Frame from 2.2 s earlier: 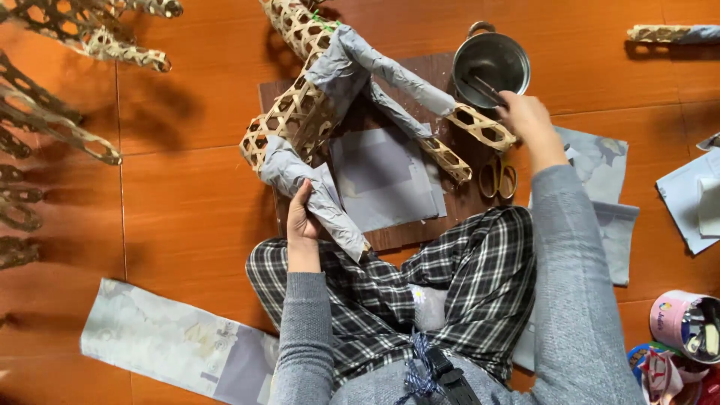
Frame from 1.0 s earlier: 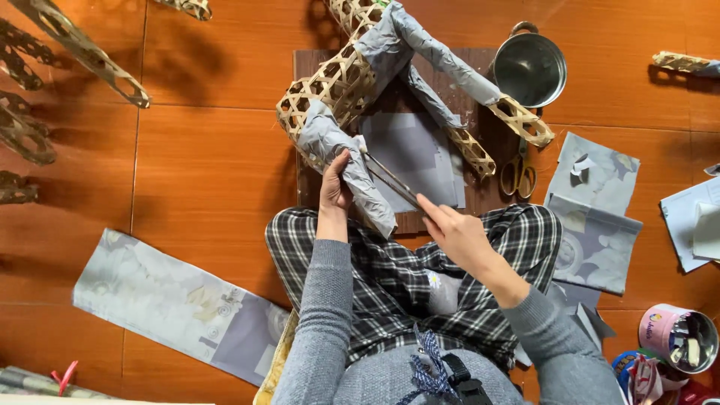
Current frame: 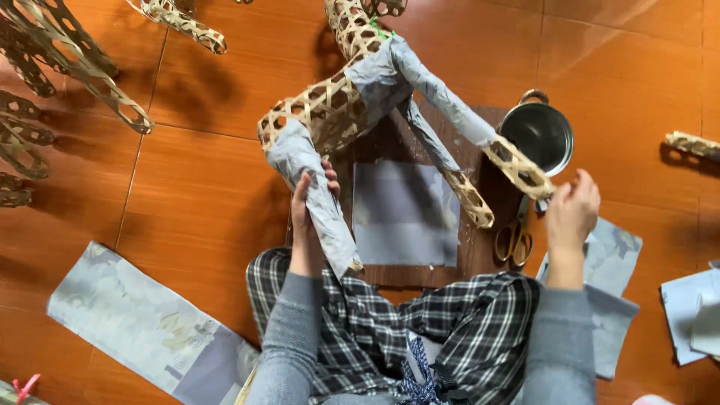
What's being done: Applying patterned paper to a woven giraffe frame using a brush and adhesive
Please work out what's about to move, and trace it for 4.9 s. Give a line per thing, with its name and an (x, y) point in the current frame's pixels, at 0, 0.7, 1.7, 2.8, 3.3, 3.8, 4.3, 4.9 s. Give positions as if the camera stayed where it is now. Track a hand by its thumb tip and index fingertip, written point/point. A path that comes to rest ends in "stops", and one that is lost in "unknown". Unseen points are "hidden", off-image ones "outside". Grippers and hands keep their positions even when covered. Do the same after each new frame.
woven giraffe frame partly covered in paper: (344, 101) (344, 5) stops
long glue brush: (530, 163) (524, 171) (524, 171) (524, 171) (521, 148) (508, 153) (439, 195) (331, 163)
long grey patterned paper strip: (155, 326) (155, 326) (120, 350) (378, 200) (397, 196) (398, 192) (396, 185) (396, 185)
left hand: (305, 174)/(322, 159) (238, 208)/(233, 207) (208, 361)/(188, 365) (346, 204)/(344, 189) (315, 196)/(291, 185) (312, 194)/(306, 193) (319, 186)/(310, 181) (311, 188)/(310, 186)
right hand: (569, 187)/(578, 170) (490, 234)/(492, 232) (465, 235)/(470, 234) (452, 225)/(451, 198) (530, 164)/(532, 157) (516, 179)/(518, 173) (447, 240)/(448, 227) (353, 204)/(341, 180)

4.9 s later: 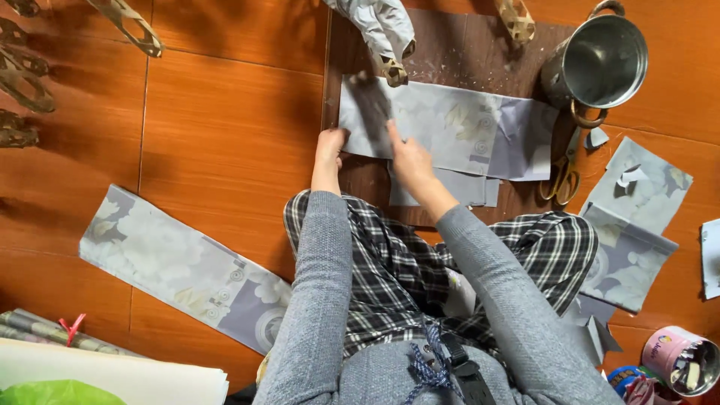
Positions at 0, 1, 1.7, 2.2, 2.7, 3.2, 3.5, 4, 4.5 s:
long glue brush: (377, 104) (389, 126) (605, 88) (588, 139) (523, 199) (519, 188) (525, 128) (522, 198) (571, 124)
long grey patterned paper strip: (448, 128) (445, 131) (437, 130) (432, 123) stops
left hand: (350, 133)/(347, 130) (355, 133)/(347, 131) (338, 131)/(333, 129) (334, 123)/(327, 123) (333, 131)/(325, 128) (332, 135)/(326, 132) stops
right hand: (402, 151)/(390, 123) (410, 171)/(404, 148) (599, 100)/(600, 93) (580, 171)/(570, 162) (514, 221)/(511, 215) (504, 228)/(514, 203) (501, 177)/(517, 147) (509, 239)/(514, 222) (545, 177)/(553, 163)

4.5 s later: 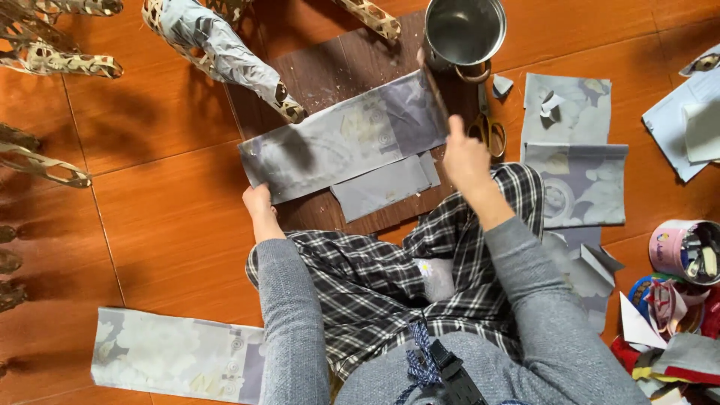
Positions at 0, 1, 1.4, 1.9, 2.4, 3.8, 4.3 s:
woven giraffe frame partly covered in paper: (208, 28) (208, 28) (208, 28) (208, 28) (208, 28) (208, 28) (122, 81)
long glue brush: (435, 90) (411, 114) (419, 161) (393, 183) (341, 148) (457, 73) (457, 73)
long grey patterned paper strip: (343, 135) (347, 133) (349, 136) (348, 134) (352, 133) (334, 149) (334, 149)
left hand: (269, 184)/(262, 182) (283, 185)/(273, 179) (284, 186)/(273, 182) (281, 189)/(273, 183) (280, 191)/(271, 185) (280, 156)/(278, 151) (304, 133)/(284, 135)
right hand: (449, 140)/(451, 126) (430, 153)/(422, 134) (447, 208)/(438, 180) (427, 219)/(411, 193) (377, 178)/(362, 158) (246, 69)/(257, 57) (255, 145)/(247, 97)

